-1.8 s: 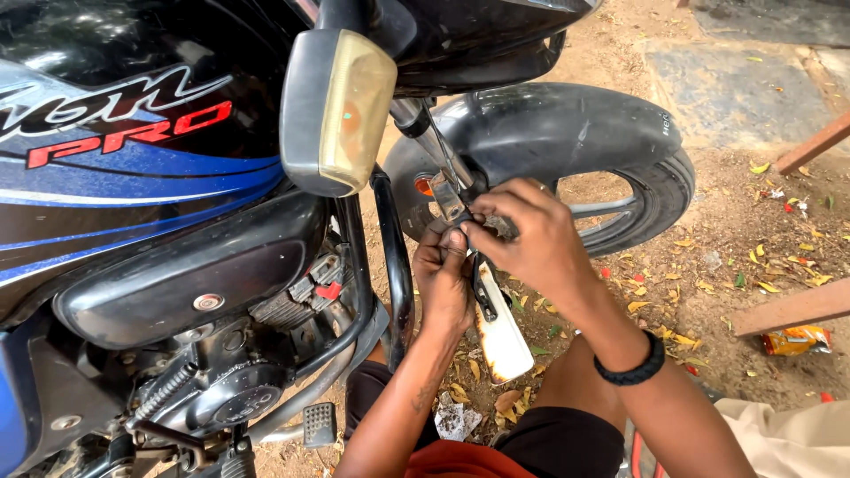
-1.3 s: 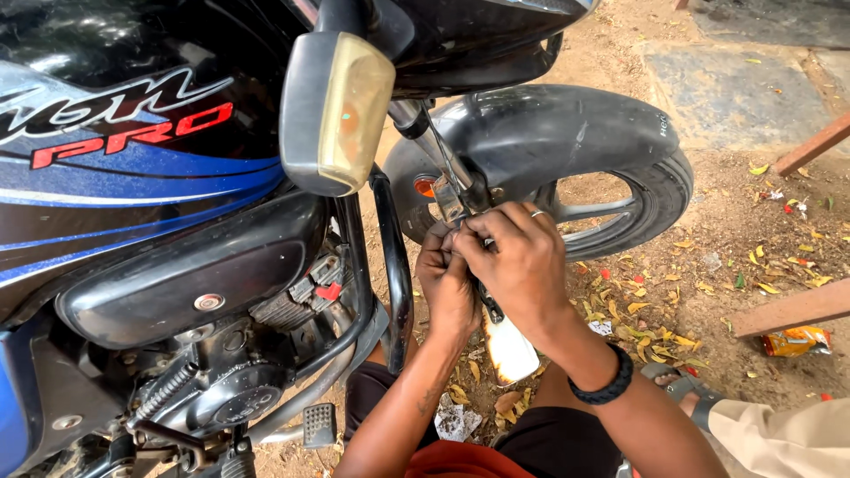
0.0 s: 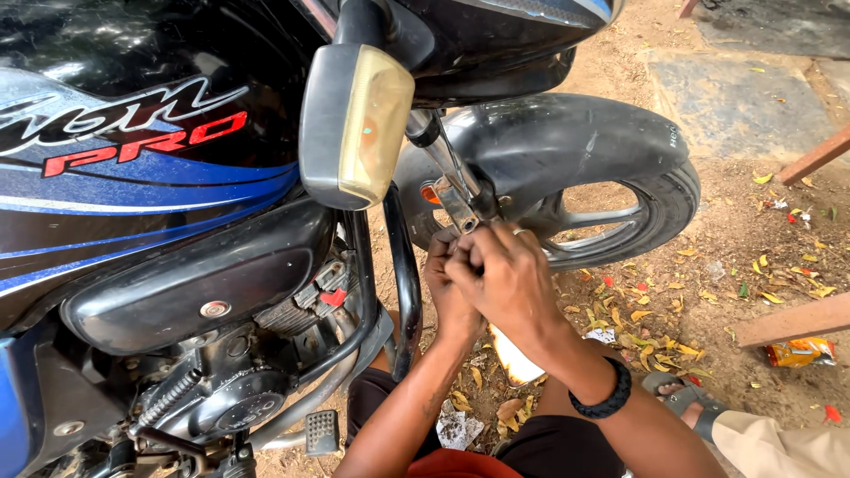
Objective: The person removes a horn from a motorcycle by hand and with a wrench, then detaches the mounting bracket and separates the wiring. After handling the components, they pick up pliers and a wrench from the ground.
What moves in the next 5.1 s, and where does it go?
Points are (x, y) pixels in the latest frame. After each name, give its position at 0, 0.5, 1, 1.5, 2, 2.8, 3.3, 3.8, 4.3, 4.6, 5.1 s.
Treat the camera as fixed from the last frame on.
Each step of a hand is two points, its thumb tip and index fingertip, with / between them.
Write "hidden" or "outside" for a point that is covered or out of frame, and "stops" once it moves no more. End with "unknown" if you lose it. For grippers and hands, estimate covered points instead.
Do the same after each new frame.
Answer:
black metal bracket with rusty white number plate: (502, 325) (501, 307) (501, 304) (501, 307) (498, 306) (493, 311) (491, 321) (494, 320) (499, 323) (502, 316) (506, 303)
left hand: (471, 244)/(468, 236) (494, 253)/(467, 232) (478, 249)/(468, 238) (483, 250)/(470, 237) (480, 248)/(465, 237) (445, 234)/(449, 232) (464, 230)/(462, 232) (482, 236)/(487, 238) (485, 234)/(491, 243) (484, 243)/(495, 239) (480, 253)/(487, 247)
right hand: (461, 255)/(476, 249) (506, 222)/(503, 214) (487, 232)/(495, 215) (475, 235)/(494, 215) (485, 263)/(491, 247) (475, 245)/(470, 253) (475, 252)/(473, 267) (494, 248)/(504, 243) (487, 224)/(488, 211) (488, 228)/(494, 218) (468, 365)/(441, 329)

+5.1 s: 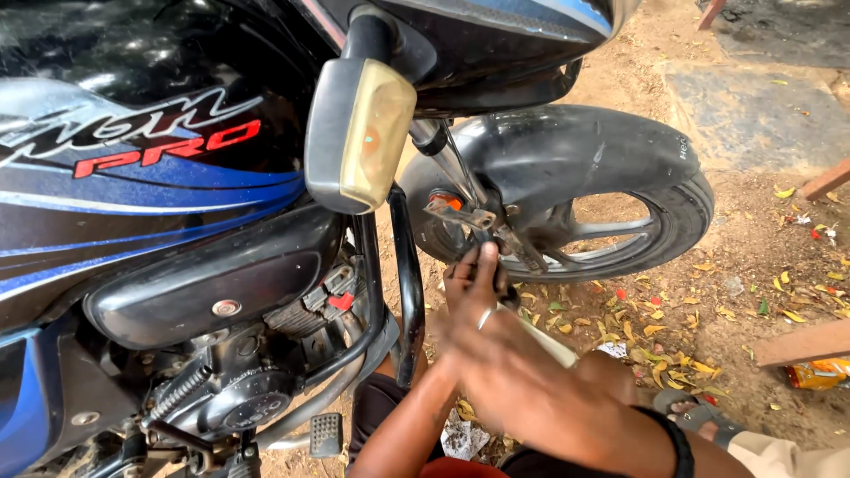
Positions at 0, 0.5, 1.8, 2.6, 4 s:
black metal bracket with rusty white number plate: (511, 308) (498, 321) (493, 327) (477, 324) (436, 392)
small black horn with wire: hidden hidden hidden (509, 322) (481, 286)
left hand: (486, 258)/(493, 252) (457, 240)/(488, 249) (460, 233)/(482, 238) (449, 246)/(484, 253) (418, 360)/(446, 384)
right hand: (469, 365)/(444, 329) (490, 227)/(478, 236) (505, 268)/(496, 262) (493, 289)/(492, 268) (486, 251)/(479, 247)

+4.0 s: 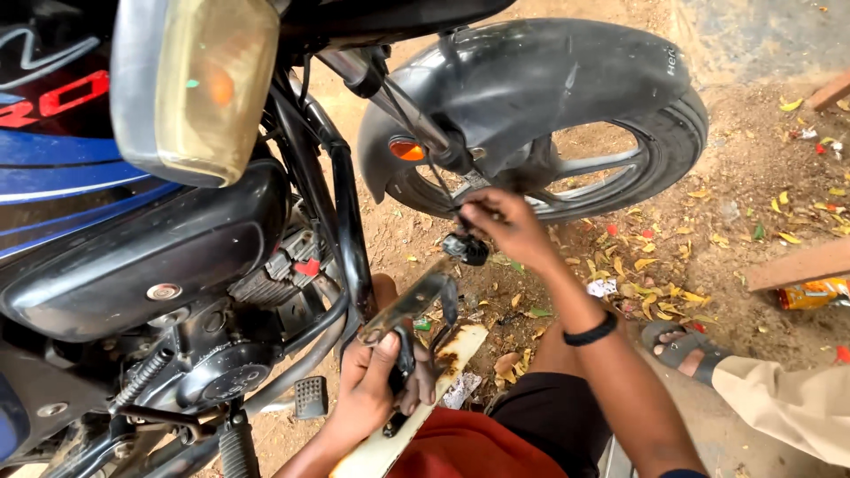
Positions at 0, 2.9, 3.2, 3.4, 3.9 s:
small black horn with wire: (465, 248) (414, 172) stops
left hand: (391, 337)/(423, 359) (409, 221)/(400, 228) (495, 263)/(498, 273) (522, 279)/(523, 286) (547, 298)/(548, 296)
right hand: (468, 210)/(462, 207) (819, 401)/(828, 389) (678, 349)/(685, 346) (607, 342)/(610, 332) (586, 341)/(592, 335)

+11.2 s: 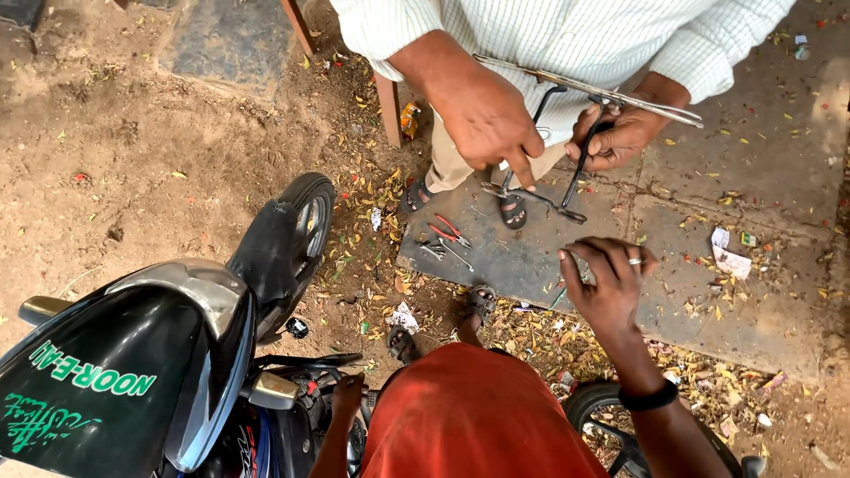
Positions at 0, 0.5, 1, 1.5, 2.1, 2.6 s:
left hand: (364, 371)/(363, 376) (364, 355)/(363, 355) (356, 358)/(356, 361) (345, 390)/(332, 393) outside outside
right hand: (562, 252)/(571, 250) (501, 286)/(530, 250) (498, 281)/(558, 252) (523, 335)/(561, 300) (497, 325)/(507, 326) (514, 319)/(516, 317)

